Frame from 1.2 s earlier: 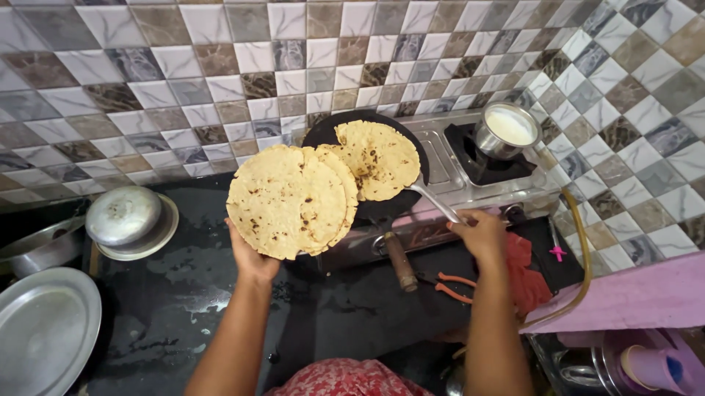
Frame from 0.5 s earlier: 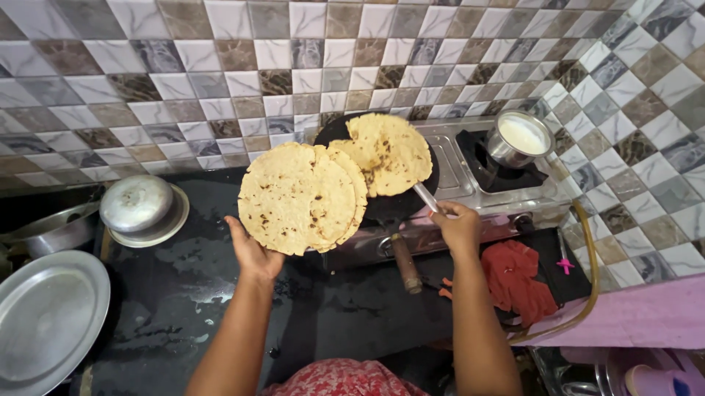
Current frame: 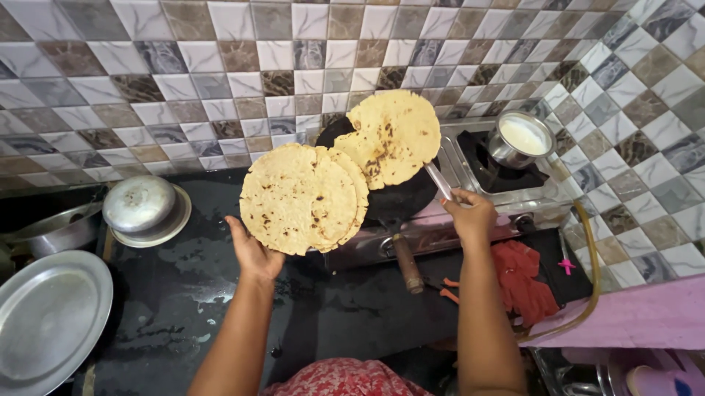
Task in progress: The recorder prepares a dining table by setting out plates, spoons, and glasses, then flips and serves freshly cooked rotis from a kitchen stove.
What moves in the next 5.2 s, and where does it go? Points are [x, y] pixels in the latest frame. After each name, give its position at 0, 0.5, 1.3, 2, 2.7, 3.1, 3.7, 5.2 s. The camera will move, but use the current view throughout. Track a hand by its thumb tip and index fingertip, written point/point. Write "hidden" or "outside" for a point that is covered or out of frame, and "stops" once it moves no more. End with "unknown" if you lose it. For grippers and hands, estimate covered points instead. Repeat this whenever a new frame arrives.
stack of rotis: [303, 198] [302, 199] [306, 207] [307, 201] [314, 205] [354, 214] [329, 225] outside
torn roti with charred spots: [390, 137] [382, 149] [307, 188] [307, 190] [314, 195] [351, 203] [322, 214] outside
steel spatula: [434, 175] [415, 192] [373, 217] [475, 180] [456, 190] [456, 190] [456, 190] hidden
left hand: [226, 219]/[266, 197] [227, 216]/[265, 195] [239, 215]/[270, 196] [244, 213]/[268, 196] [264, 219]/[281, 208] [294, 219]/[314, 210] [239, 252]/[278, 225] outside
right hand: [443, 200]/[454, 191] [425, 214]/[431, 203] [401, 238]/[404, 220] [471, 217]/[484, 205] [434, 201]/[441, 189] [433, 180]/[402, 183] [403, 175]/[374, 182] outside

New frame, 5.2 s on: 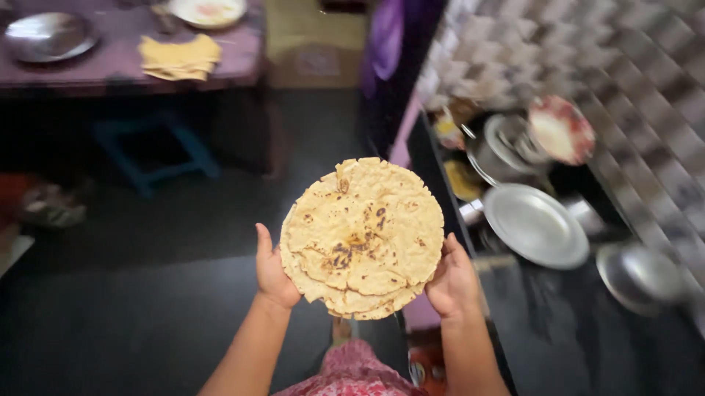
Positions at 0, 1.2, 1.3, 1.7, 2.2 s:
stack of rotis: [361, 245] [174, 127] [154, 122] [86, 108] [15, 55]
torn roti with charred spots: [362, 230] [169, 115] [149, 111] [81, 96] [6, 46]
left hand: [257, 225]/[315, 216] [44, 135]/[109, 115] [18, 127]/[86, 108] outside/[10, 97] outside
right hand: [451, 236]/[427, 227] [240, 101]/[226, 103] [220, 100]/[208, 101] [148, 88]/[140, 89] [70, 40]/[62, 42]

